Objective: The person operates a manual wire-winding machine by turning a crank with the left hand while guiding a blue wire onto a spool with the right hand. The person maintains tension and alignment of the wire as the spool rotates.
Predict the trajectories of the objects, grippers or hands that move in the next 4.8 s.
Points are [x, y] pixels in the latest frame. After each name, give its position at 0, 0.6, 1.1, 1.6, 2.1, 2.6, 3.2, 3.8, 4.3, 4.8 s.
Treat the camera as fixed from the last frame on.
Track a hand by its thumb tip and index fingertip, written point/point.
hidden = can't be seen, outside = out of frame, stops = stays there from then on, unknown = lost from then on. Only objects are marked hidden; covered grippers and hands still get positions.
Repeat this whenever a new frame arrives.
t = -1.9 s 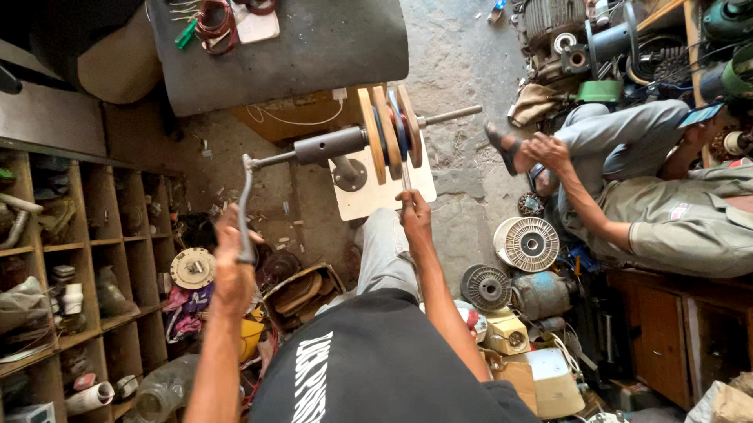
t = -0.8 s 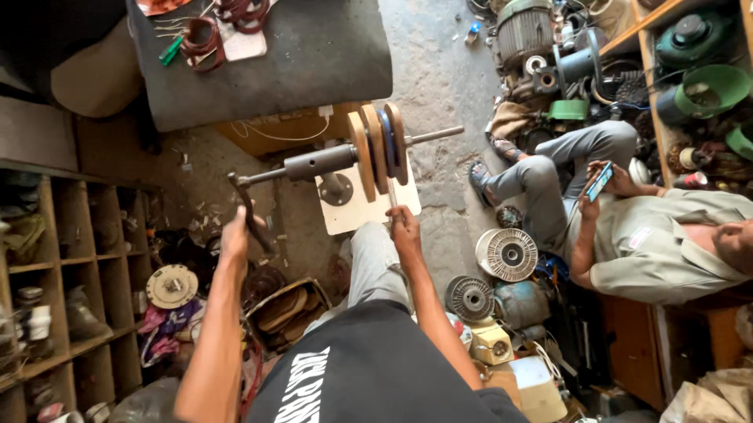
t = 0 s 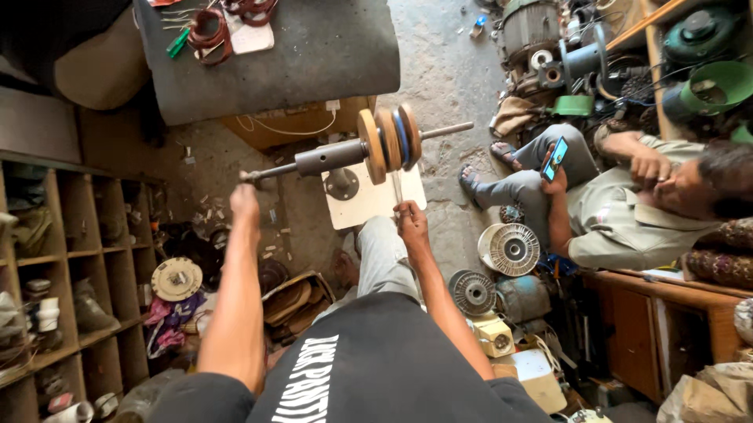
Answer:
metal crank handle: [246, 180] [218, 151] [260, 214] [223, 149] [261, 198] [216, 146] [251, 213] [246, 181] [224, 197] [253, 186]
left hand: [240, 173]/[262, 175] [203, 156]/[209, 138] [254, 221]/[271, 227] [212, 155]/[206, 133] [253, 194]/[269, 193] [205, 162]/[200, 137] [234, 218]/[244, 200] [239, 164]/[256, 165] [206, 202]/[205, 175] [246, 184]/[239, 179]

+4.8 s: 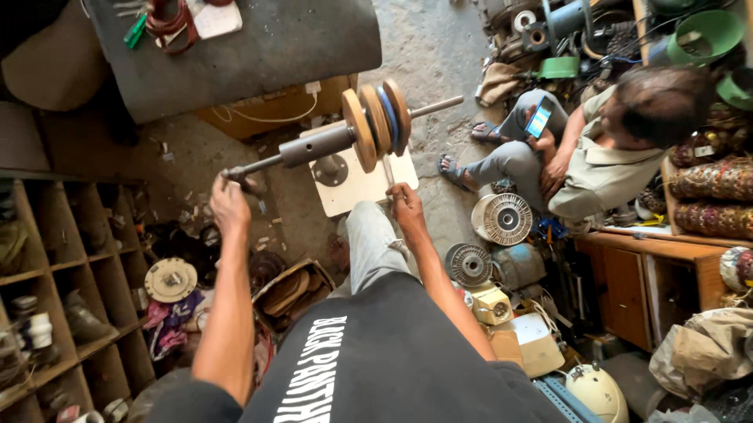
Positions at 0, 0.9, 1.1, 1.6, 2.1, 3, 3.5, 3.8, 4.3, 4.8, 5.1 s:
metal crank handle: [239, 179] [242, 191] [211, 200] [230, 168] [184, 159] [186, 170] [234, 179] [239, 204] [236, 161] [211, 204] [214, 137]
left hand: [232, 176]/[223, 172] [231, 182]/[236, 175] [204, 204]/[218, 188] [225, 154]/[230, 149] [176, 168]/[156, 136] [184, 172]/[154, 146] [225, 166]/[242, 165] [232, 212]/[245, 205] [220, 145]/[241, 145] [197, 225]/[194, 204] [186, 124]/[197, 109]

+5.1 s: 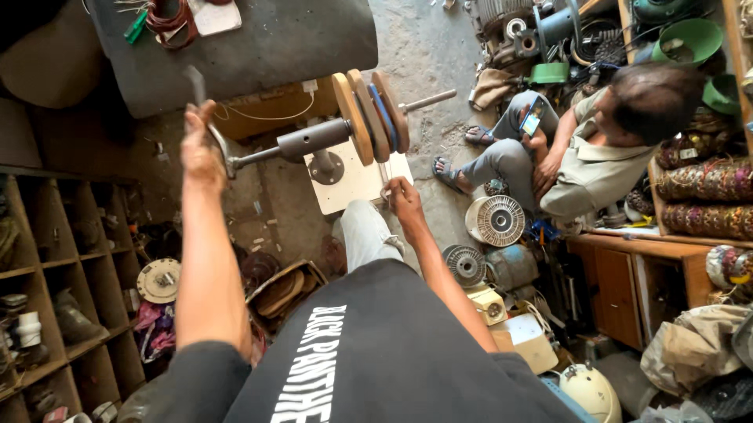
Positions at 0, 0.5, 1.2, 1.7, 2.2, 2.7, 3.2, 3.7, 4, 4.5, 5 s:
metal crank handle: [214, 132] [233, 216] [235, 168] [189, 134] [246, 183] [204, 131] [235, 198] [222, 143] [240, 194] [228, 149] [192, 168]
left hand: [187, 118]/[198, 104] [225, 227]/[224, 201] [230, 168]/[232, 167] [182, 156]/[179, 128] [234, 181]/[241, 173] [187, 126]/[176, 105] [225, 201]/[228, 180] [202, 128]/[211, 123] [233, 192]/[238, 181] [209, 131]/[219, 125] [178, 177]/[179, 153]
right hand: [393, 182]/[386, 192] [390, 182]/[382, 191] [392, 182]/[384, 191] [391, 183]/[385, 193] [393, 184]/[386, 194] [391, 186]/[384, 195] [389, 184]/[381, 194] [389, 192]/[384, 201] [390, 191]/[383, 200] [392, 196]/[387, 204] [389, 200]/[383, 209]

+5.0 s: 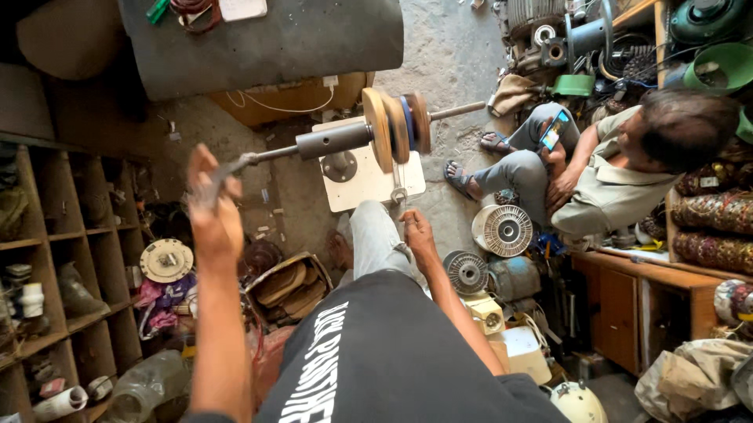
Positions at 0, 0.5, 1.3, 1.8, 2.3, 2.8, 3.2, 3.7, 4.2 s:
metal crank handle: [219, 176] [254, 177] [249, 155] [236, 211] [254, 177] [227, 195] [248, 155] [251, 208] [242, 143]
wooden disc winding spool: [395, 127] [403, 140] [399, 143] stops
left hand: [205, 185]/[207, 160] [254, 176]/[259, 168] [227, 140]/[247, 135] [221, 215]/[216, 188] [247, 167]/[264, 166] [216, 202]/[214, 167] [232, 148]/[227, 137] [241, 222]/[245, 201] [223, 139]/[226, 124]

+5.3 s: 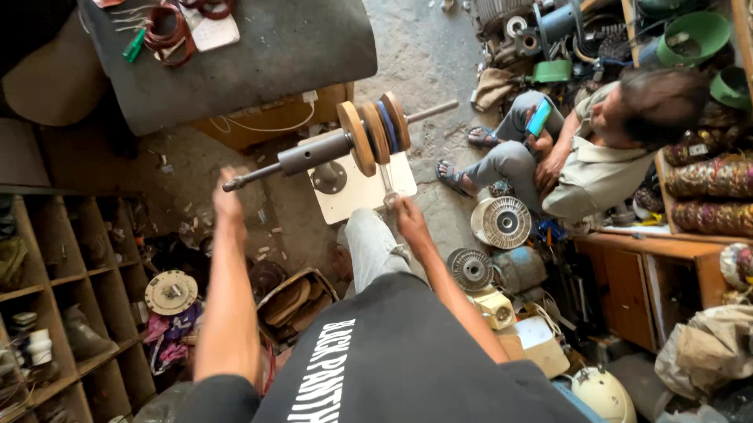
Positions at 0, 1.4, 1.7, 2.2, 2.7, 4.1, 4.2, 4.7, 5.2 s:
metal crank handle: [231, 184] [199, 191] [215, 147] [238, 218] [225, 156] [239, 207] [221, 227] [226, 176] [191, 159]
left hand: [224, 170]/[246, 172] [188, 194]/[173, 173] [188, 141]/[192, 124] [227, 234]/[232, 215] [202, 141]/[219, 131] [227, 223]/[238, 206] [206, 229]/[219, 213] [215, 163]/[231, 157] [174, 163]/[159, 142]
right hand: [396, 198]/[390, 208] [389, 191]/[383, 201] [390, 190]/[384, 200] [390, 197]/[385, 206] [393, 177]/[385, 186] [390, 184]/[383, 193] [388, 184]/[381, 194] [396, 196]/[390, 204] [392, 196]/[385, 205]

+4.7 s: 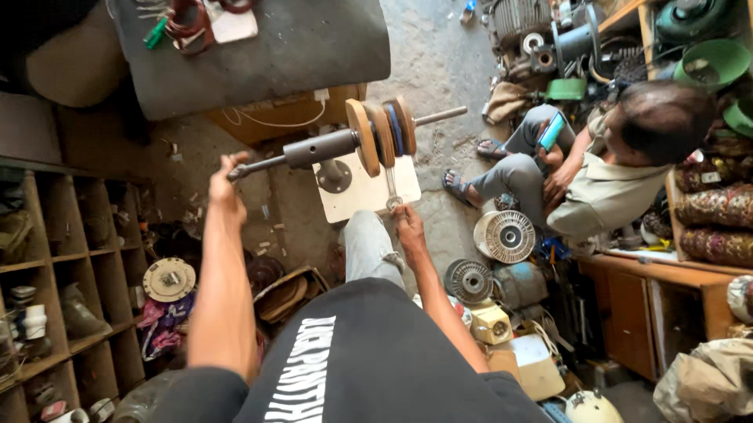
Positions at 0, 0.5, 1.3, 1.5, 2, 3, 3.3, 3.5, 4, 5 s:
metal crank handle: [237, 172] [205, 149] [200, 165] [224, 140] [254, 201] [248, 187] stops
wooden disc winding spool: [380, 133] [374, 135] [375, 132] [380, 138] [383, 140] [380, 151] [388, 153] [388, 150] [388, 144] [398, 137]
left hand: [228, 160]/[244, 155] [190, 152]/[178, 132] [184, 172]/[172, 145] [204, 122]/[194, 108] [246, 202]/[267, 209] [388, 193]/[397, 160] [383, 198]/[402, 184] [377, 189]/[396, 150] [379, 180]/[398, 154] [298, 123]/[316, 123]
right hand: [400, 207]/[393, 214] [396, 207]/[388, 215] [396, 201]/[388, 211] [397, 197]/[389, 207] [395, 199]/[388, 209] [387, 297]/[385, 273] [392, 296]/[388, 272] [425, 283]/[427, 257] [384, 266]/[383, 244] [395, 206]/[391, 177]

